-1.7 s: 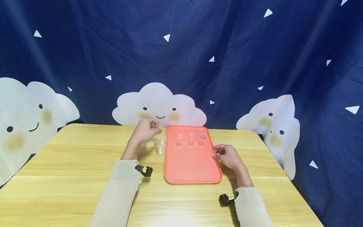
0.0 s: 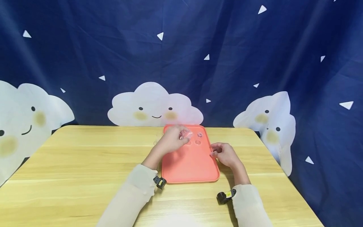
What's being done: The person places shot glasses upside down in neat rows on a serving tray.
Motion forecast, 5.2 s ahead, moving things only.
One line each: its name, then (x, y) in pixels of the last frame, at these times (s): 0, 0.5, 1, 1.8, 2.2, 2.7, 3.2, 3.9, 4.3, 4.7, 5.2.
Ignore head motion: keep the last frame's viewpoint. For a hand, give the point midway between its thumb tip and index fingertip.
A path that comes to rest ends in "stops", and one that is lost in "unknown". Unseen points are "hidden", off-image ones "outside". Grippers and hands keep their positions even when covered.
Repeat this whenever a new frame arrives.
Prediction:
clear shot glass: (188, 134) (189, 138) (194, 140) (201, 146) stops
left hand: (188, 136) (189, 139) (191, 143) (200, 148) (202, 147) (202, 144) (194, 136) (169, 134) (160, 143) (155, 147) (155, 147)

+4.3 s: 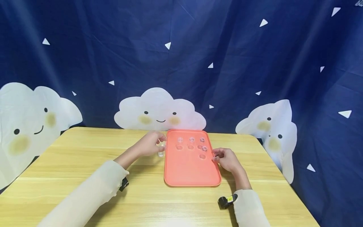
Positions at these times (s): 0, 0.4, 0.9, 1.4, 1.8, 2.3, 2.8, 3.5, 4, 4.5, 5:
clear shot glass: (161, 152) (161, 152) (161, 152) (161, 152) (162, 151) (162, 151) (163, 150) (168, 147) (174, 145) (178, 145) (183, 146)
left hand: (164, 145) (159, 150) (159, 149) (160, 150) (161, 151) (161, 154) (162, 154) (169, 150) (173, 150) (177, 147) (183, 147)

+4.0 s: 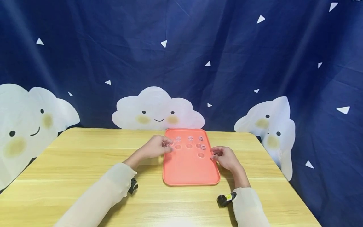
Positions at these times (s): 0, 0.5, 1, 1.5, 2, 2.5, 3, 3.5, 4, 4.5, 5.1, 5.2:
clear shot glass: (172, 144) (176, 144) (181, 145) (180, 145) (184, 147) (189, 150) stops
left hand: (172, 149) (175, 147) (181, 147) (183, 147) (185, 147) (190, 151) (191, 152) (192, 152) (192, 151) (186, 144) (168, 135) (164, 135)

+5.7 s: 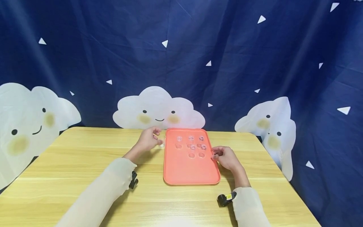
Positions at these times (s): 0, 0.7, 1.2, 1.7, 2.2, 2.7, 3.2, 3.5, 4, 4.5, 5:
clear shot glass: (162, 143) (161, 141) (161, 140) (162, 137) (162, 135) (165, 135) (167, 135) (166, 137) (169, 139) (168, 140) (172, 145)
left hand: (160, 137) (162, 142) (162, 142) (162, 138) (162, 138) (165, 137) (165, 137) (168, 139) (169, 140) (169, 141) (172, 147)

